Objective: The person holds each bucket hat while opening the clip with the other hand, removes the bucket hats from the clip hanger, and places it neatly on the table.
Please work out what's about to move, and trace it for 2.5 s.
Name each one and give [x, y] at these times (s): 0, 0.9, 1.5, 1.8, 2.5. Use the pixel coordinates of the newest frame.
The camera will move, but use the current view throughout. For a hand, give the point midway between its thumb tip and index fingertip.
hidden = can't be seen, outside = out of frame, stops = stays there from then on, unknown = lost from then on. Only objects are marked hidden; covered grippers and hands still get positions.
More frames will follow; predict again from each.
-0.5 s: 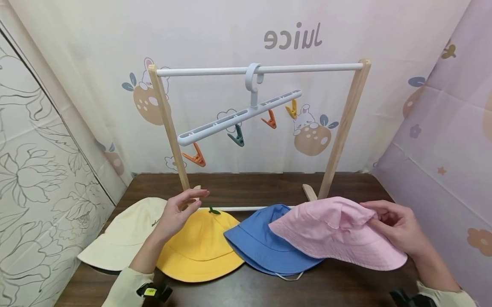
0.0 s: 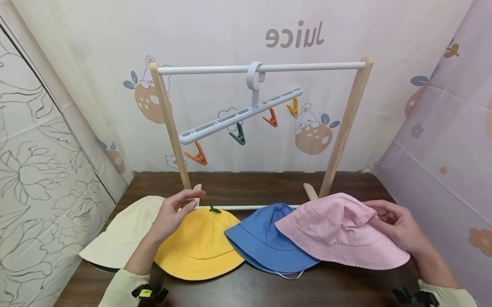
left hand: [206, 199] [197, 201] [197, 200] [195, 201] [192, 202]
right hand: [376, 216] [367, 217] [363, 216] stops

